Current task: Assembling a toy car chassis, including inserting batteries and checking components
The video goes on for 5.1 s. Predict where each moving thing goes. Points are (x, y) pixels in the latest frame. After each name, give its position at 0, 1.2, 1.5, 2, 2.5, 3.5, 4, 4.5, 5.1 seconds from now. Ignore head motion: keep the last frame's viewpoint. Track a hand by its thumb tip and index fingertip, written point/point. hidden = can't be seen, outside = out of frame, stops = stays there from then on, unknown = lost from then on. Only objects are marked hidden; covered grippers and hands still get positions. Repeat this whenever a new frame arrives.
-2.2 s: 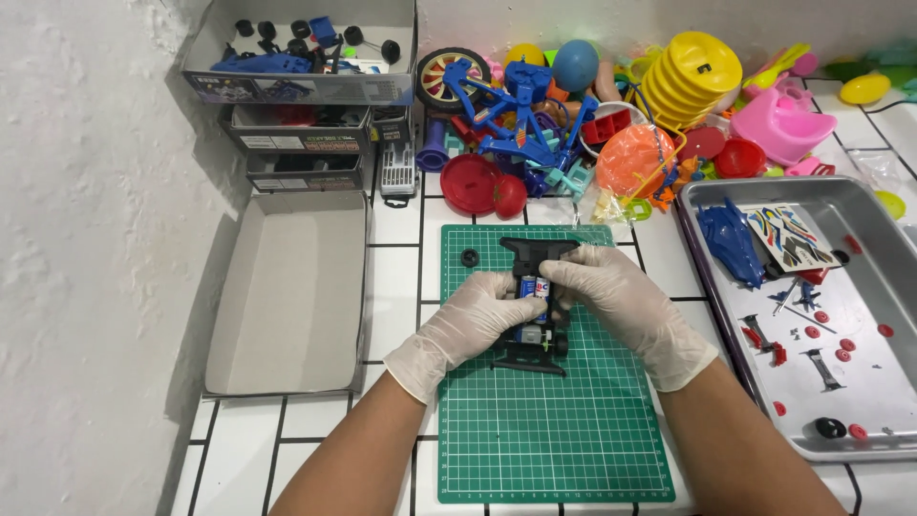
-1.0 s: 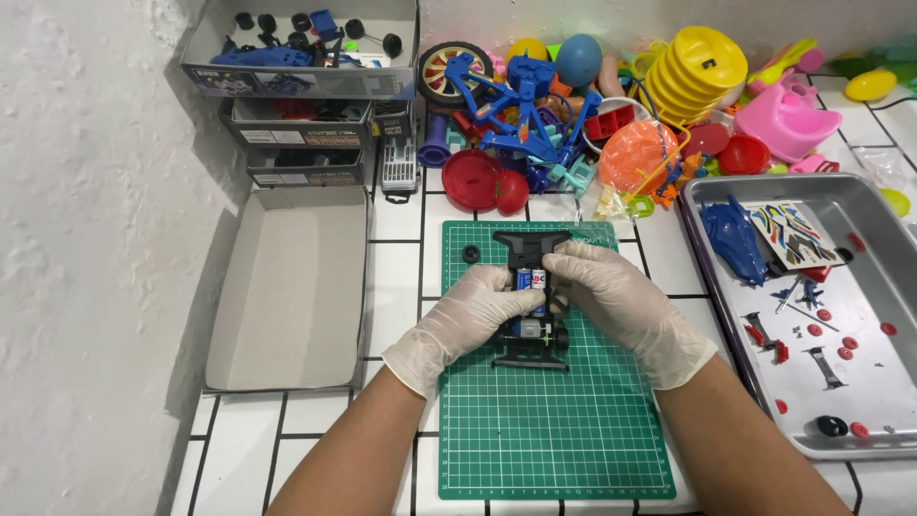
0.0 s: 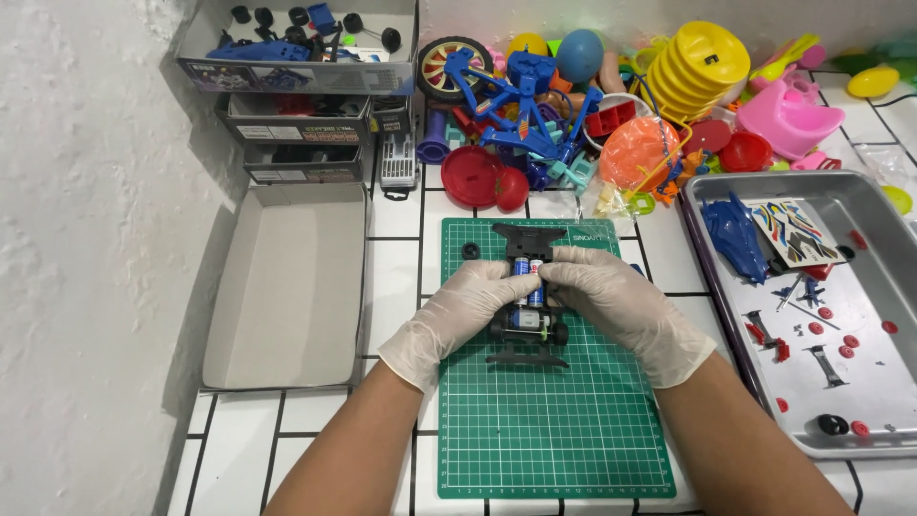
black toy car chassis: (527, 297) (508, 273) (507, 271) (506, 271) (523, 275) (532, 291) (535, 299) (531, 308) (532, 310)
blue and white AA battery: (536, 284) (511, 255) (512, 253) (509, 251) (530, 265) (540, 282) (543, 288) stops
blue and white AA battery: (520, 272) (496, 251) (497, 250) (495, 252) (516, 267) (526, 279) (529, 286) stops
left hand: (556, 286)/(544, 299) (527, 255)/(517, 254) (527, 253)/(517, 251) (531, 258)/(518, 254) (553, 300)/(539, 261) (558, 295)/(558, 280) (554, 305)/(557, 290) (572, 307)/(567, 309) (570, 303)/(567, 304)
right hand: (533, 272)/(516, 257) (544, 282)/(541, 291) (520, 294)/(528, 259) (520, 303)/(524, 258) (533, 280)/(529, 238) (539, 263)/(539, 253) (537, 262)/(523, 255) (534, 272)/(541, 280) (530, 272)/(545, 277)

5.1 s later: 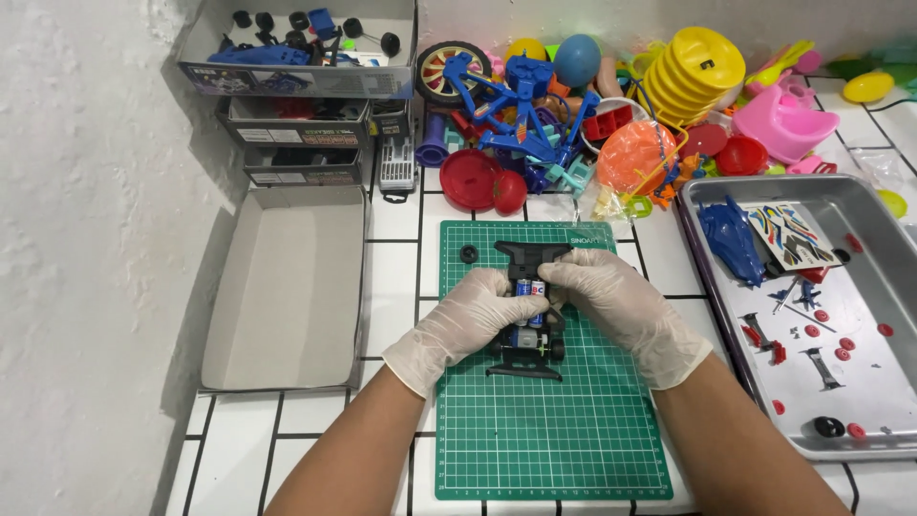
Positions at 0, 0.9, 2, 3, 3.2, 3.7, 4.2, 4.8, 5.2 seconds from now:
black toy car chassis: (530, 311) (527, 301) (540, 282) (474, 248) (488, 259) (523, 286) stops
blue-handled screwdriver: (637, 288) (637, 288) (637, 288) (637, 288) (638, 277) (587, 238) (578, 242) stops
blue and white AA battery: (537, 295) (536, 291) (546, 282) (473, 229) (492, 244) (532, 274) stops
blue and white AA battery: (523, 290) (520, 282) (530, 279) (458, 232) (477, 241) (517, 271) stops
left hand: (568, 305)/(564, 306) (552, 294)/(547, 282) (558, 292)/(553, 270) (477, 235)/(473, 221) (505, 244)/(492, 233) (546, 284)/(530, 270) (546, 282)/(531, 267) (549, 284)/(533, 270) (550, 288)/(536, 275)
right hand: (528, 274)/(542, 279) (537, 256)/(536, 267) (550, 270)/(547, 241) (685, 220)/(683, 215) (631, 286)/(638, 268) (587, 241)/(603, 214) (584, 244)/(600, 219) (579, 250)/(595, 225) (571, 253)/(586, 227)

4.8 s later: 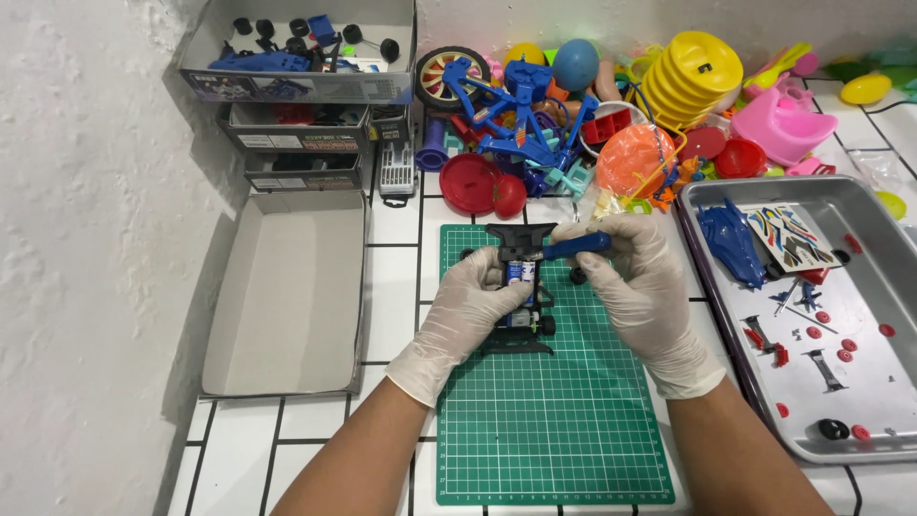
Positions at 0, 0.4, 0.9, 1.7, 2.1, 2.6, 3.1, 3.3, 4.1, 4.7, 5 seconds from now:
black toy car chassis: (520, 288) (520, 291) (521, 290) (528, 294) (532, 299) (532, 301) (533, 300) (532, 300) (538, 308) (526, 297) (526, 297)
blue-handled screwdriver: (569, 247) (568, 250) (612, 239) (630, 259) (643, 274) stops
blue and white AA battery: (527, 277) (528, 280) (528, 278) (536, 287) (541, 292) (541, 293) (541, 292) (539, 291) (547, 295) (536, 289) (535, 290)
blue and white AA battery: (513, 272) (515, 275) (514, 274) (522, 281) (525, 284) (526, 284) (526, 283) (525, 282) (533, 287) (521, 281) (520, 283)
left hand: (546, 288)/(530, 273) (548, 292)/(534, 279) (550, 291)/(533, 278) (557, 295)/(542, 278) (561, 297)/(548, 277) (561, 303)/(548, 281) (558, 302)/(546, 283) (556, 301)/(544, 282) (559, 308)/(552, 286) (555, 299)/(540, 284) (557, 300)/(544, 287)
right hand: (576, 253)/(592, 229) (568, 257)/(583, 230) (607, 237)/(627, 214) (578, 240)/(569, 225) (553, 252)/(533, 265) (549, 249)/(549, 278) (544, 242)/(518, 266) (547, 247)/(513, 258) (539, 249)/(508, 256) (530, 264)/(516, 249) (522, 269)/(523, 262)

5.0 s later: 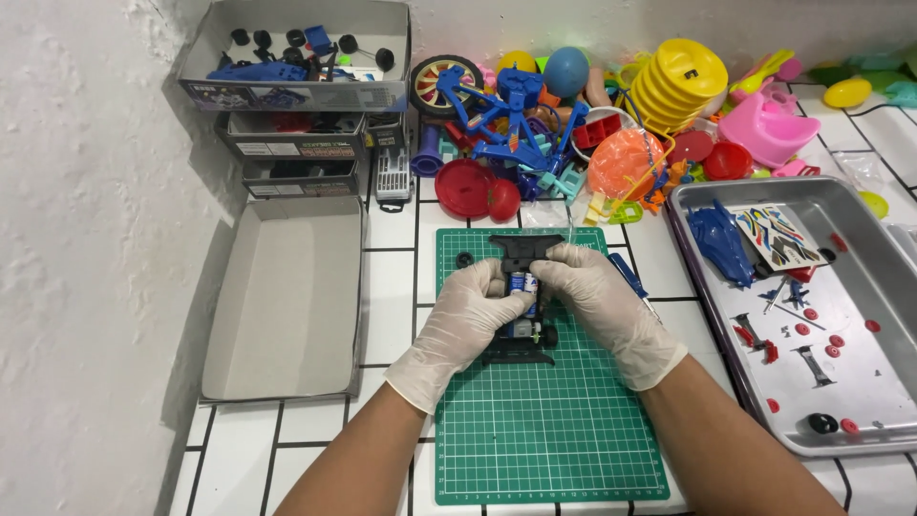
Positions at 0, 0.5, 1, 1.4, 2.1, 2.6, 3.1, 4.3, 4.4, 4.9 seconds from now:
black toy car chassis: (521, 298) (523, 306) (532, 306) (506, 276) (512, 280) stops
blue and white AA battery: (530, 291) (532, 299) (541, 296) (512, 263) (521, 267) (517, 271) (561, 290) (709, 297) (760, 332) hidden
blue and white AA battery: (516, 284) (517, 290) (525, 287) (495, 258) (508, 273) (504, 276) (505, 272) (685, 242) (714, 256) (791, 315)
left hand: (551, 300)/(539, 288) (549, 308)/(545, 293) (553, 305)/(547, 283) (526, 267)/(513, 254) (517, 258)/(517, 238) (505, 254)/(507, 240) (507, 247)/(511, 223) (493, 243)/(522, 236) stops
right hand: (517, 270)/(519, 264) (527, 277)/(527, 271) (525, 266)/(507, 255) (530, 272)/(530, 240) (520, 282)/(521, 244) (517, 288)/(519, 254) (562, 266)/(537, 237) (686, 242)/(655, 217) (719, 267)/(693, 241) (800, 332)/(794, 314)

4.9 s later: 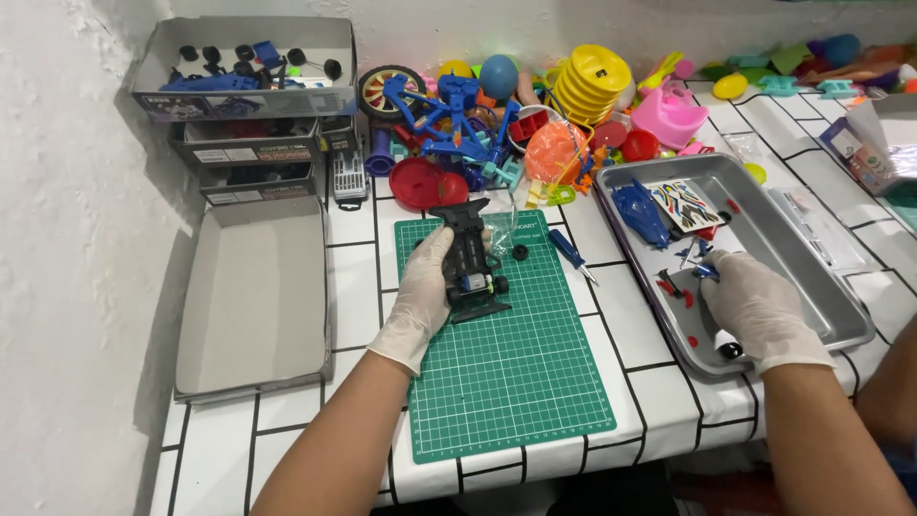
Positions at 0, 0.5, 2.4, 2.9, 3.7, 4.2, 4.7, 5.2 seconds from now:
black toy car chassis: (468, 261) (471, 260) (470, 259) (459, 251) (468, 230) (477, 235) (474, 237) (457, 225)
blue and white AA battery: (706, 269) hidden (690, 255) (690, 255) hidden hidden hidden hidden
left hand: (450, 228)/(474, 220) (451, 226)/(474, 220) (454, 223)/(474, 218) (448, 216)/(450, 208) (467, 236)/(466, 213) (473, 240)/(471, 214) (476, 240)/(473, 217) (456, 232)/(452, 210)
right hand: (710, 279)/(706, 266) (694, 250)/(710, 227) (674, 352)/(720, 325) (485, 243)/(483, 232) (475, 236)/(476, 230) (468, 249)/(470, 233) (468, 243)/(467, 229) (479, 261)/(473, 219)

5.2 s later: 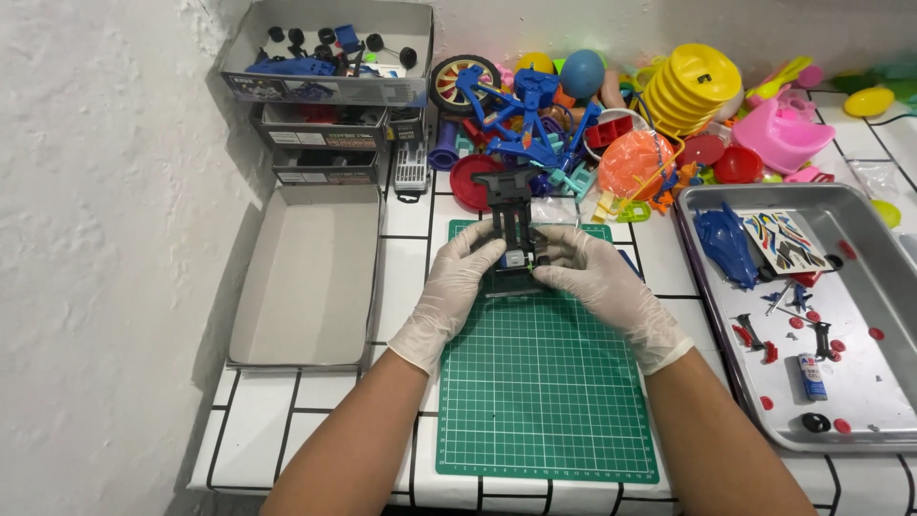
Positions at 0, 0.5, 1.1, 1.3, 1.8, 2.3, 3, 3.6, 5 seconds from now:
black toy car chassis: (513, 235) (505, 235) (501, 239) (512, 266) (524, 329) stops
small black toy wheel: (576, 270) (576, 270) (576, 270) (576, 270) (594, 259) (538, 270) (494, 243) (485, 237) (514, 249)
left hand: (511, 243)/(510, 219) (519, 252)/(511, 220) (518, 256)/(509, 223) (526, 283)/(502, 241) (536, 349)/(499, 280) (527, 289)/(516, 258) (511, 250)/(505, 222) (492, 245)/(491, 219) (529, 257)/(522, 225)
right hand: (530, 277)/(531, 230) (545, 254)/(541, 233) (589, 222)/(583, 216) (605, 251)/(604, 238) (588, 270)/(580, 247) (539, 283)/(531, 254) (688, 273)/(681, 258) (770, 306)/(762, 304) (544, 258)/(538, 247)

